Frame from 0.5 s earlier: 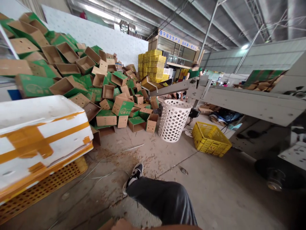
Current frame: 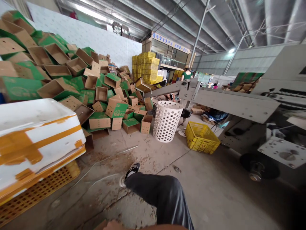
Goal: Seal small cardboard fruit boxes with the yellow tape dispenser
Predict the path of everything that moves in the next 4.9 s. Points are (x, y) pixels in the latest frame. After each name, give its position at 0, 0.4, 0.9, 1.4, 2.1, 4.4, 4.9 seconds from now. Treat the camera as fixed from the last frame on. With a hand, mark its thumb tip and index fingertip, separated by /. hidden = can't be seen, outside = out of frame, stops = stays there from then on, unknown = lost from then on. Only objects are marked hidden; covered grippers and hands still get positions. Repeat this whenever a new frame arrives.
yellow tape dispenser: hidden hidden (126, 217) (140, 196) (121, 218) hidden hidden

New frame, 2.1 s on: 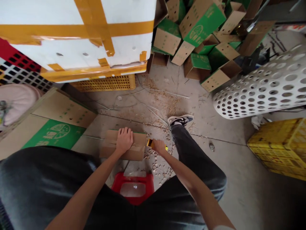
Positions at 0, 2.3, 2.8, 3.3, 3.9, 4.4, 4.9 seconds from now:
yellow tape dispenser: (155, 145) hidden hidden (89, 134) (88, 136) (101, 133) (89, 136)
small brown and green cardboard box: (123, 146) hidden hidden (131, 150) (130, 154) (143, 142) hidden
right hand: (151, 146)/(153, 142) (178, 156)/(184, 141) (159, 125)/(161, 116) (144, 144)/(151, 144) (122, 137)/(121, 131) (142, 124)/(147, 122) unknown

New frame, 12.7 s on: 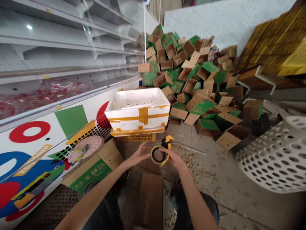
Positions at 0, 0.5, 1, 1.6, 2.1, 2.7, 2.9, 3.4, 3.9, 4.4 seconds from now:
yellow tape dispenser: (162, 152) (163, 145) (158, 146) (159, 148) (160, 153) (157, 155) (156, 156) (151, 151) (153, 155) (153, 156)
small brown and green cardboard box: (151, 199) (147, 195) (149, 184) (147, 191) (146, 194) stops
left hand: (150, 156)/(148, 144) (144, 219)/(149, 184) (142, 201)/(150, 172) (141, 186)/(149, 174) (142, 203)/(145, 190) (141, 203)/(144, 189) (142, 199)/(142, 191) (141, 205)/(146, 188) (142, 201)/(144, 189) (142, 195)/(143, 191)
right hand: (158, 147)/(160, 146) (161, 141)/(165, 141) (156, 142)/(160, 141) (156, 145)/(161, 144) (157, 150)/(162, 147) (154, 153)/(159, 149) (152, 154)/(158, 150) (148, 150)/(151, 149) (150, 154)/(154, 153) (150, 155)/(153, 154)

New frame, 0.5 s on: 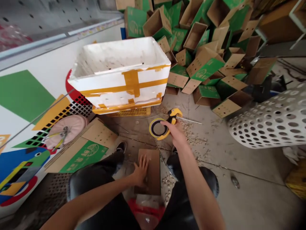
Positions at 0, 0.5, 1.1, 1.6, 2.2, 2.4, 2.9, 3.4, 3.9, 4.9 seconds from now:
yellow tape dispenser: (165, 125) (159, 127) (159, 130) (162, 137) (158, 140) (156, 141) (150, 134) (152, 140) (152, 142) (156, 141)
small brown and green cardboard box: (148, 172) (149, 162) (148, 170) (147, 172) (147, 172) (147, 172) (147, 172) (147, 172) (147, 172) (152, 162)
left hand: (147, 189)/(149, 160) (144, 175)/(149, 149) (142, 163)/(149, 151) (145, 177)/(146, 166) (143, 177)/(145, 164) (144, 173)/(144, 167) (144, 179)/(146, 163) (144, 175)/(145, 165) (143, 170)/(145, 166) (147, 174)/(152, 163)
right hand: (162, 121)/(167, 119) (156, 123)/(160, 120) (156, 127)/(161, 124) (158, 134)/(164, 128) (153, 138)/(160, 132) (151, 140)/(158, 133) (145, 135)/(149, 132) (148, 140)/(153, 137) (148, 141)/(152, 139) (151, 141)/(156, 139)

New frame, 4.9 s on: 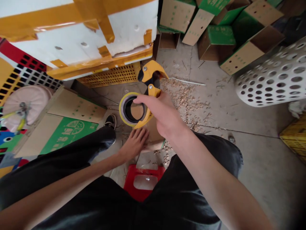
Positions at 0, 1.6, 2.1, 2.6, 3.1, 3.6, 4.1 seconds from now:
yellow tape dispenser: (142, 97) (152, 80) (165, 78) (159, 78) (169, 79) (169, 79) (164, 80)
small brown and green cardboard box: (148, 131) (146, 123) (145, 130) (147, 129) (147, 130) (146, 127) hidden
left hand: (144, 144)/(149, 132) (145, 112)/(146, 100) (148, 126)/(150, 108) (152, 120)/(152, 107) (150, 125)/(151, 107) (146, 112)/(152, 104) unknown
right hand: (134, 98)/(142, 94) (145, 77)/(153, 74) (157, 73)/(168, 70) (152, 73)/(162, 70) (161, 75)/(169, 73) (162, 75)/(171, 72) (158, 75)/(168, 73)

